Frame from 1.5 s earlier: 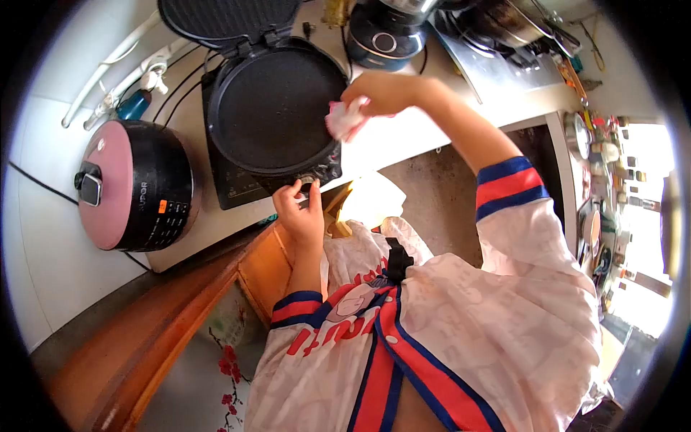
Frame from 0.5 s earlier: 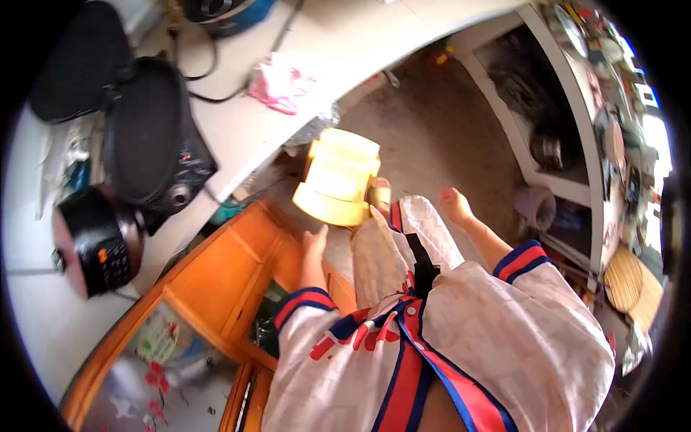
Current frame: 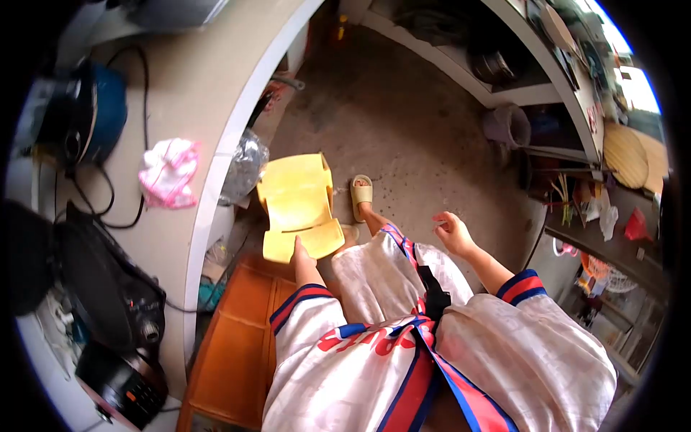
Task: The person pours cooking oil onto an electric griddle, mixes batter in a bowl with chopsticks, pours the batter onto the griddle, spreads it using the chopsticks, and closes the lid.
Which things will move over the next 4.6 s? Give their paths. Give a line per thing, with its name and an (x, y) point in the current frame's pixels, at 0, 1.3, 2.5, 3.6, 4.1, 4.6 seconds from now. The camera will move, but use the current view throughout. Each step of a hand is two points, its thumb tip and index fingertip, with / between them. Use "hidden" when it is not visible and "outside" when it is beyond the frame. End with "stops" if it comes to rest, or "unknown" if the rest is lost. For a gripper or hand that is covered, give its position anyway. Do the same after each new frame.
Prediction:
small yellow plastic chair: (299, 207) (386, 105) (412, 117) stops
left hand: (295, 235)/(300, 242) (439, 93)/(436, 97) outside outside outside outside
right hand: (437, 229)/(435, 220) (441, 87)/(446, 87) outside unknown

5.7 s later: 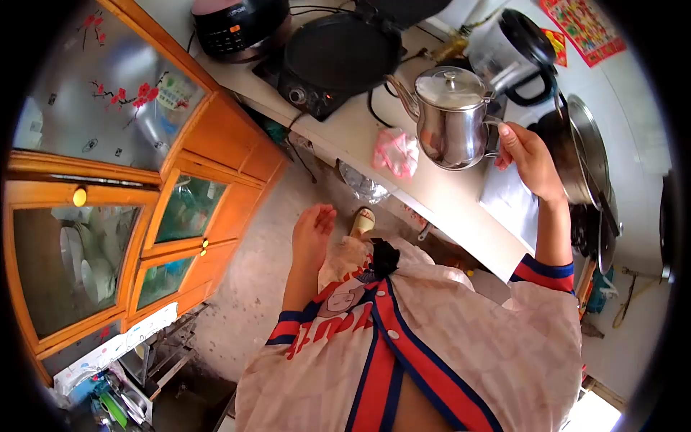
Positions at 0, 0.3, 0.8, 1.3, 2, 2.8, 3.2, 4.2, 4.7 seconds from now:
steel oil pot with spout: (451, 118) (405, 66) (469, 183) (504, 363) (564, 340) (579, 305) stops
left hand: (314, 208)/(322, 207) (287, 156)/(293, 155) (360, 142)/(363, 149) (469, 248)/(463, 252) (530, 281)/(526, 284) (550, 302)/(546, 307) (547, 302)/(543, 306) (520, 287)/(530, 286) (519, 283)/(531, 282)
right hand: (503, 126)/(504, 152) (450, 69)/(452, 94) (475, 236)/(454, 245) (485, 383)/(472, 379) (558, 351)/(551, 345) (575, 314)/(569, 311) (567, 318)/(564, 321) (464, 302)/(461, 303) (464, 267)/(462, 269)

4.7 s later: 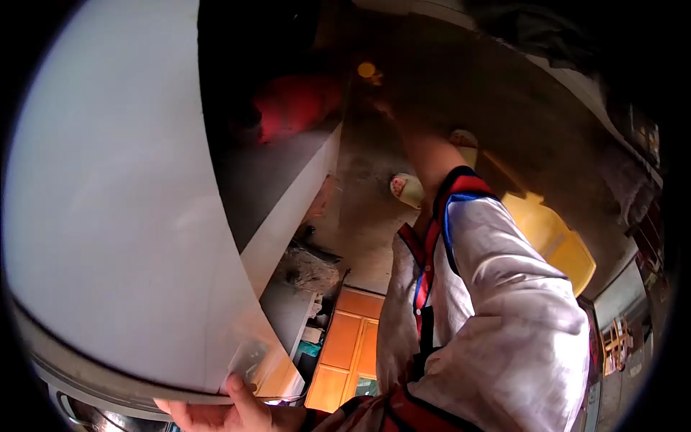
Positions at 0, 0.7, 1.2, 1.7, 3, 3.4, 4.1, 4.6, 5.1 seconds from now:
cooking oil bottle with yellow cap: (369, 76) (499, 239) hidden outside outside outside outside stops
left hand: (220, 376)/(167, 388) (230, 399)/(166, 407) unknown
right hand: (367, 93)/(376, 83) (495, 279)/(492, 259) outside outside outside outside outside outside outside

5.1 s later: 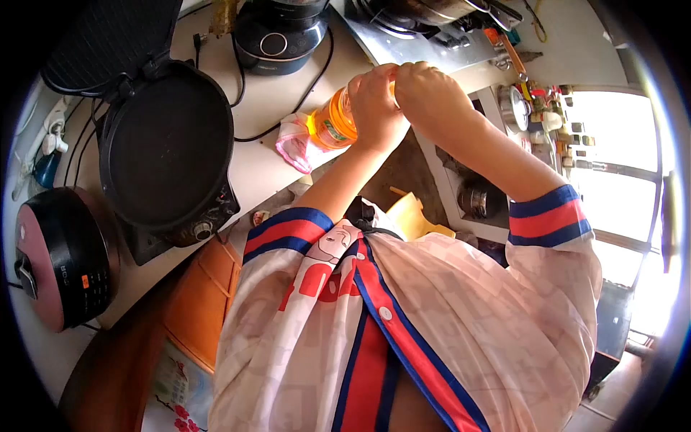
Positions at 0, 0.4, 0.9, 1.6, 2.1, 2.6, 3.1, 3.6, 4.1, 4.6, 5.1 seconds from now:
cooking oil bottle with yellow cap: (341, 116) (352, 121) (353, 124) (364, 113) (373, 105) (329, 125) (258, 146) (241, 150) (232, 151) (233, 155) (243, 153)
left hand: (414, 89)/(399, 71) (421, 95)/(402, 74) (425, 94)/(405, 73) (424, 98)/(404, 73) (413, 106)/(406, 75) (329, 131)/(291, 98) (240, 259)/(223, 256) (218, 273)/(205, 271) (217, 271)/(204, 269) (217, 268)/(205, 266) (222, 267)/(209, 265)
right hand: (416, 96)/(410, 81) (419, 96)/(418, 81) (419, 91)/(416, 75) (437, 65)/(415, 65) (399, 104)/(385, 85) (360, 112)/(341, 104) (232, 121)/(252, 107) (195, 135)/(217, 117) (184, 138)/(209, 121) (188, 131)/(217, 121) (192, 139)/(218, 119)

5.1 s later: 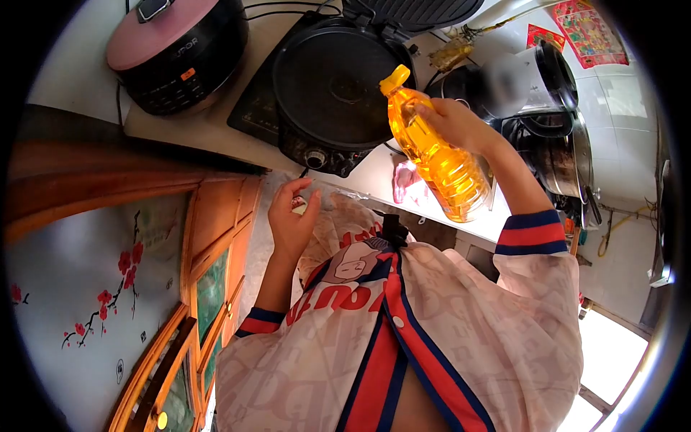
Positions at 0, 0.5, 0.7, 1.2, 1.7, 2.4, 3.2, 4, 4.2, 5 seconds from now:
cooking oil bottle with yellow cap: (435, 150) (431, 145) (437, 141) (443, 152) (501, 249) (521, 226) (526, 216) stops
left hand: (317, 195)/(309, 183) (314, 197)/(304, 184) (318, 196)/(309, 183) (442, 255)/(464, 230) (514, 260)/(541, 220) (543, 258)/(568, 224) (488, 273)/(492, 267) (513, 375)/(513, 372) (531, 395)/(530, 396) (532, 359)/(529, 359)
right hand: (415, 108)/(424, 116) (422, 106)/(427, 118) (451, 107)/(453, 129) (461, 152)/(448, 160) (491, 250)/(487, 237) (528, 232)/(519, 231) (521, 250)/(525, 248) (486, 357)/(483, 356) (501, 352)/(499, 351) (496, 384)/(488, 387)

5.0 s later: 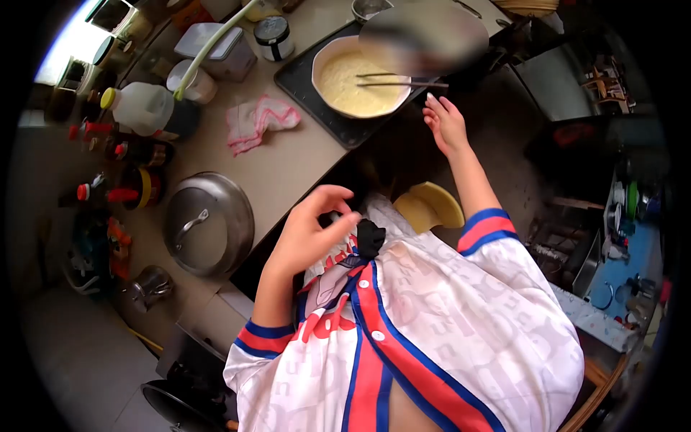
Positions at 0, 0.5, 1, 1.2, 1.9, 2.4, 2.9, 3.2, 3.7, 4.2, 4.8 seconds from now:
white bowl of batter: (362, 78) (361, 76) (360, 77) (359, 77) (361, 74) (361, 77) (360, 78) (357, 93) (344, 216) (378, 377) (431, 417)
pair of dark chopsticks: (402, 80) (406, 34) (401, 50) (399, 53) (394, 85) (404, 70) (411, 48) (404, 46) (379, 165) (372, 393) outside
left hand: (353, 219)/(349, 196) (366, 108)/(354, 107) (367, 113)/(354, 106) (365, 111)/(353, 107) (355, 110)/(342, 108) (361, 113)/(345, 112) (373, 111)/(360, 102) (373, 132)/(355, 122) (381, 259)/(344, 249) (414, 385)/(388, 384) (460, 413)/(446, 410)
right hand: (429, 98)/(436, 96) (403, 28)/(396, 31) (403, 37)/(397, 47) (399, 38)/(394, 49) (399, 86)/(394, 83) (412, 73)/(410, 70) (413, 38)/(409, 46) (406, 35)/(403, 43) (371, 166)/(373, 172) (381, 412)/(376, 407) outside

